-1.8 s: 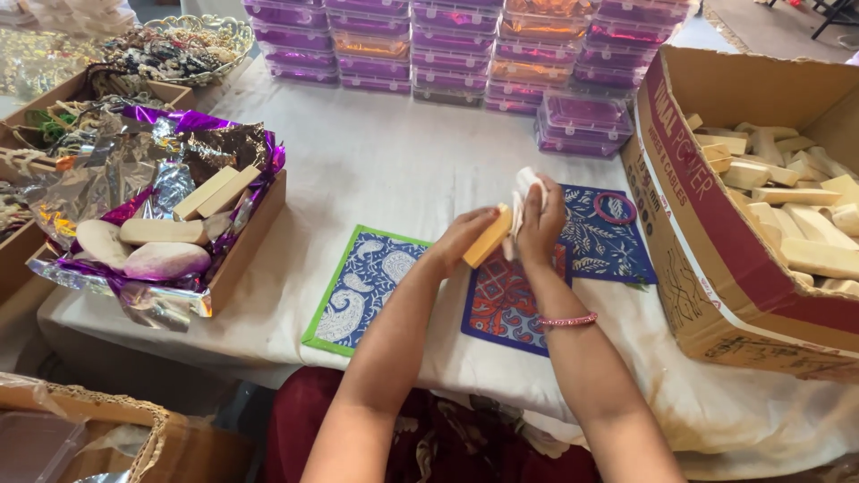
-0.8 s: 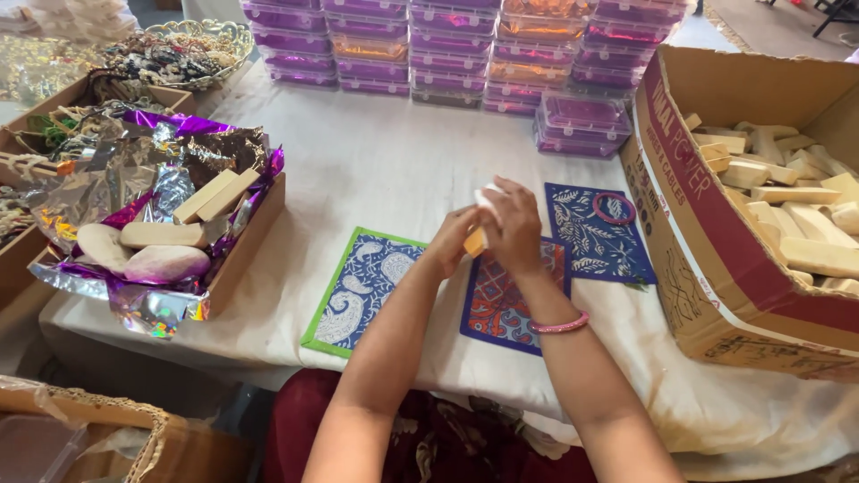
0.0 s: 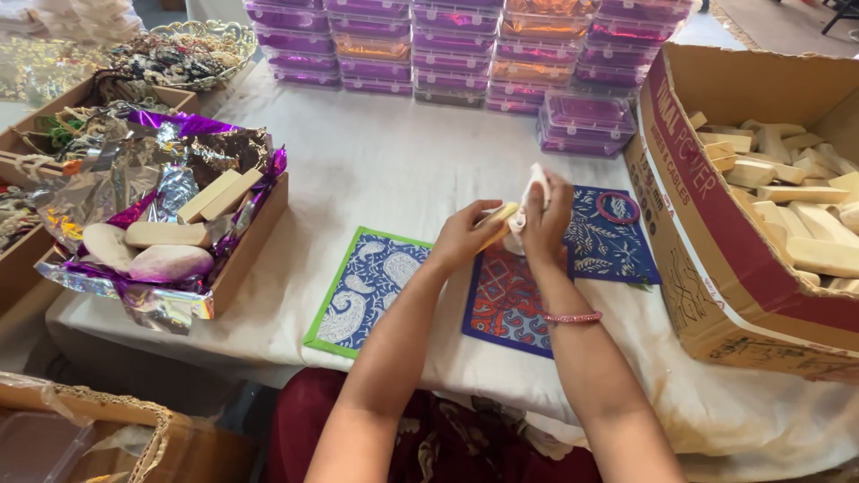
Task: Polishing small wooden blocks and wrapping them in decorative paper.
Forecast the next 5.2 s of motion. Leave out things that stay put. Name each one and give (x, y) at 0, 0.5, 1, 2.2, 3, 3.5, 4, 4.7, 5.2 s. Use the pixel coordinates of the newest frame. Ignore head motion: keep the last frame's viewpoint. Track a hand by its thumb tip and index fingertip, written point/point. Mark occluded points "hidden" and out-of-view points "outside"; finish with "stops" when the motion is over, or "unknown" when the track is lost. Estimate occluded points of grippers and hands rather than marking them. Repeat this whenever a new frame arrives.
bunch of small wooden blocks: (497, 221) (479, 211) (487, 231) (464, 214) (477, 222) (463, 212) (480, 222) (492, 236) (467, 234)
white polishing cloth: (528, 204) (513, 208) (513, 201) (499, 236) (487, 202) (480, 213) (508, 207) (531, 218) (482, 230)
left hand: (500, 222)/(502, 206) (493, 224)/(473, 188) (485, 205)/(497, 206) (475, 212)/(451, 182) (478, 200)/(480, 174) (458, 195)/(462, 172) (477, 200)/(485, 180) (493, 253)/(497, 213) (472, 254)/(474, 226)
right hand: (531, 183)/(534, 178) (509, 198)/(517, 186) (511, 192)/(521, 178) (490, 216)/(496, 212) (484, 212)/(489, 182) (474, 218)/(481, 182) (513, 196)/(517, 171) (515, 221)/(528, 204) (472, 211)/(474, 205)

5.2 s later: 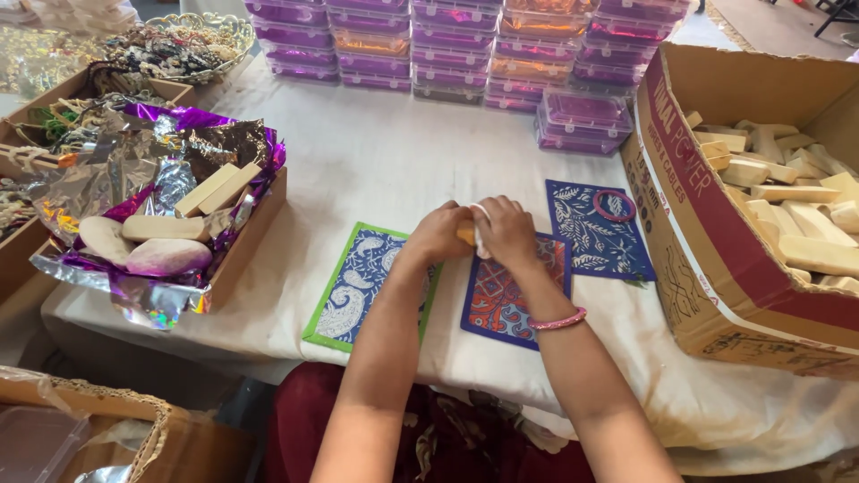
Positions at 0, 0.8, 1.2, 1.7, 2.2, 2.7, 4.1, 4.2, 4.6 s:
bunch of small wooden blocks: (466, 232) (463, 205) (464, 203) (473, 228) hidden hidden hidden hidden hidden
white polishing cloth: (481, 228) (507, 213) (509, 205) (516, 201) (465, 223) (472, 218) (469, 196) (491, 200) (512, 204)
left hand: (471, 252)/(473, 224) (453, 184)/(451, 164) (441, 183)/(446, 166) (468, 244)/(460, 218) (470, 240)/(455, 186) (471, 243)/(462, 180) (469, 202)/(481, 199) (483, 211)/(494, 210) (502, 224)/(502, 192)
right hand: (471, 209)/(473, 204) (505, 193)/(519, 172) (458, 223)/(470, 184) (503, 209)/(518, 187) (458, 221)/(466, 202) (463, 227)/(467, 214) (447, 227)/(453, 203) (466, 215)/(473, 196) (538, 183)/(524, 183)

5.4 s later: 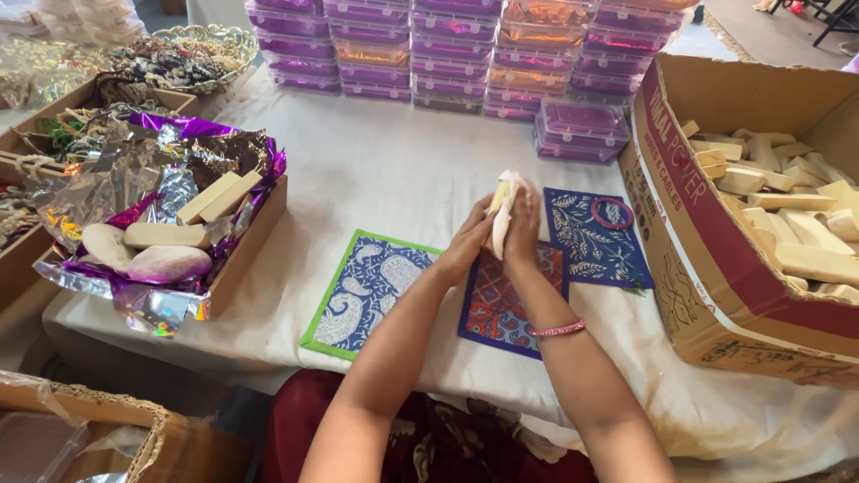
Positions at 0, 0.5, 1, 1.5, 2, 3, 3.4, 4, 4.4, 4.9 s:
bunch of small wooden blocks: (498, 201) (454, 190) (467, 199) (478, 177) (469, 183) (451, 195) (499, 212) (457, 224) (450, 226) (452, 230)
white polishing cloth: (506, 211) (479, 232) (496, 224) (472, 204) (482, 218) (475, 227) (551, 212) (565, 210) stops
left hand: (492, 212)/(496, 195) (455, 192)/(439, 167) (477, 205)/(447, 174) (458, 191)/(470, 180) (471, 192)/(480, 179) (451, 188)/(443, 175) (505, 227)/(502, 187) (463, 239)/(455, 197) (266, 159)/(252, 134) (227, 172)/(205, 163)
right hand: (521, 191)/(523, 177) (471, 217)/(474, 194) (483, 212)/(489, 189) (451, 223)/(453, 191) (490, 201)/(511, 173) (481, 208)/(483, 198) (534, 199)/(547, 170) (461, 227)/(460, 203) (461, 223)/(467, 213) (463, 228)/(467, 213)

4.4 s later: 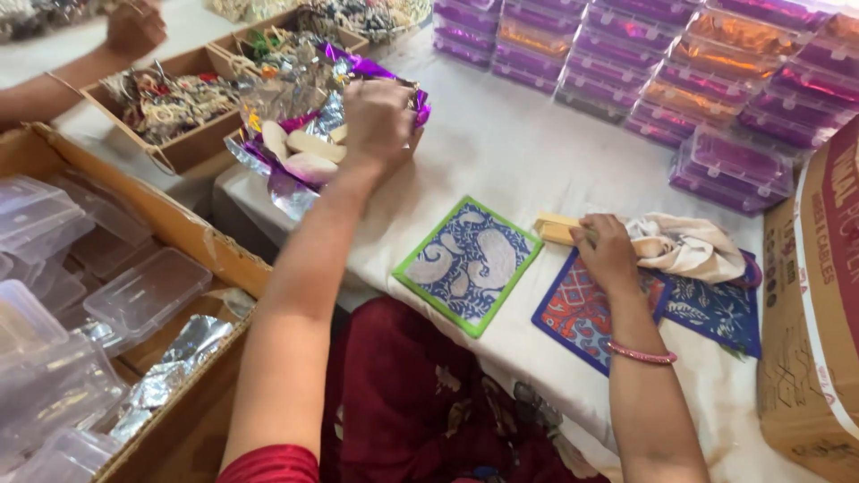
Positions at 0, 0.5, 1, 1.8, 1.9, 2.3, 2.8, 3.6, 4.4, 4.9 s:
bunch of small wooden blocks: (561, 229) (561, 235) (563, 237) (564, 237) (564, 237) (567, 235) (577, 241) (612, 200) (573, 237) (581, 233)
purple and silver foil sheet: (285, 94) (285, 94) (277, 99) (250, 82) (267, 27) (377, 50) (618, 188) (577, 173) (584, 212) (582, 210)
left hand: (418, 122)/(413, 97) (374, 128)/(358, 116) (322, 116)/(331, 97) (322, 78)/(312, 70) (351, 51)/(338, 48) (410, 84)/(406, 59) (605, 164)/(602, 153) (557, 205)/(545, 150) (525, 234)/(538, 189) (563, 234)/(546, 201)
right hand: (573, 230)/(582, 222) (574, 235)/(581, 222) (576, 236)/(582, 223) (577, 235)/(584, 223) (577, 237)/(584, 225) (569, 239)/(583, 224) (571, 252)/(587, 233) (602, 217)/(631, 206) (572, 249)/(588, 230) (583, 248)/(597, 229)

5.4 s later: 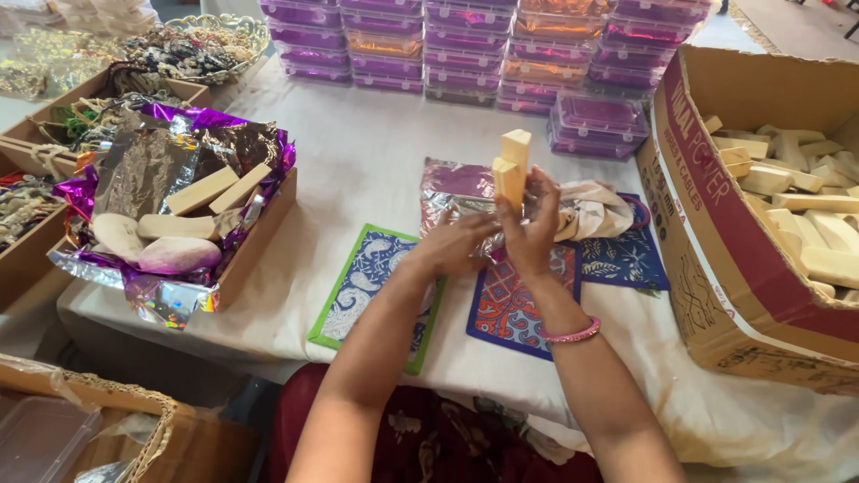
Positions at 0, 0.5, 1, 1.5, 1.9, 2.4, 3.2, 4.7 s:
bunch of small wooden blocks: (511, 172) (471, 205) (465, 224) (461, 220) (468, 222) (467, 221) hidden hidden
left hand: (490, 267)/(501, 223) (462, 200)/(453, 193) (446, 243)/(453, 211) (448, 234)/(455, 209) (449, 237)/(455, 212) (453, 235)/(454, 211) (451, 232)/(443, 214) (442, 198)/(436, 187)
right hand: (499, 198)/(533, 168) (471, 225)/(479, 201) (471, 234)/(482, 218) (473, 258)/(474, 251) (492, 238)/(494, 229) (485, 259)/(487, 235) (485, 221)/(491, 212) (469, 237)/(471, 217)

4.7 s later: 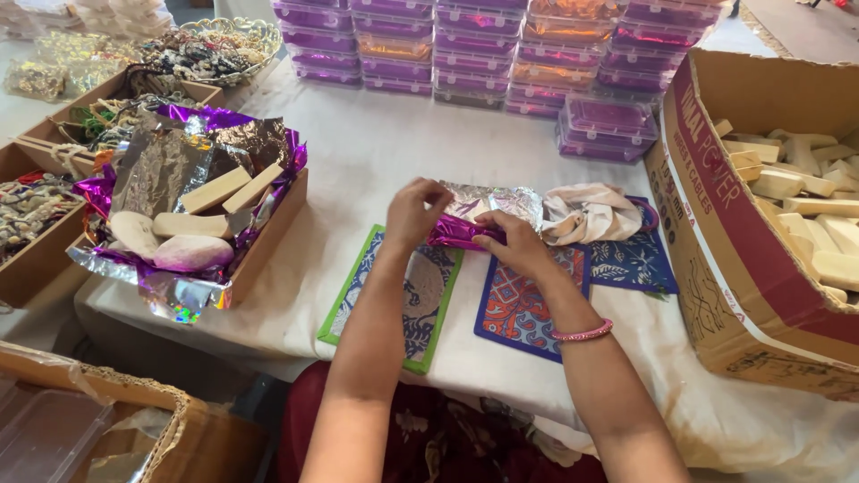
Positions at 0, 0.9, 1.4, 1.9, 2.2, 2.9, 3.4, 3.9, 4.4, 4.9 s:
left hand: (450, 200)/(443, 189) (469, 247)/(476, 228) (459, 227)/(473, 226) (475, 246)/(475, 227) (474, 264)/(472, 231) (465, 253)/(470, 230) (467, 239)/(461, 228) (463, 217)/(456, 214) (466, 216)/(436, 208) (462, 220)/(461, 210)
right hand: (476, 240)/(478, 220) (498, 213)/(500, 210) (485, 244)/(490, 231) (488, 254)/(495, 230) (489, 259)/(494, 235) (491, 253)/(498, 235) (491, 240)/(499, 221) (498, 217)/(499, 208) (503, 215)/(509, 210) (496, 226)/(502, 220)

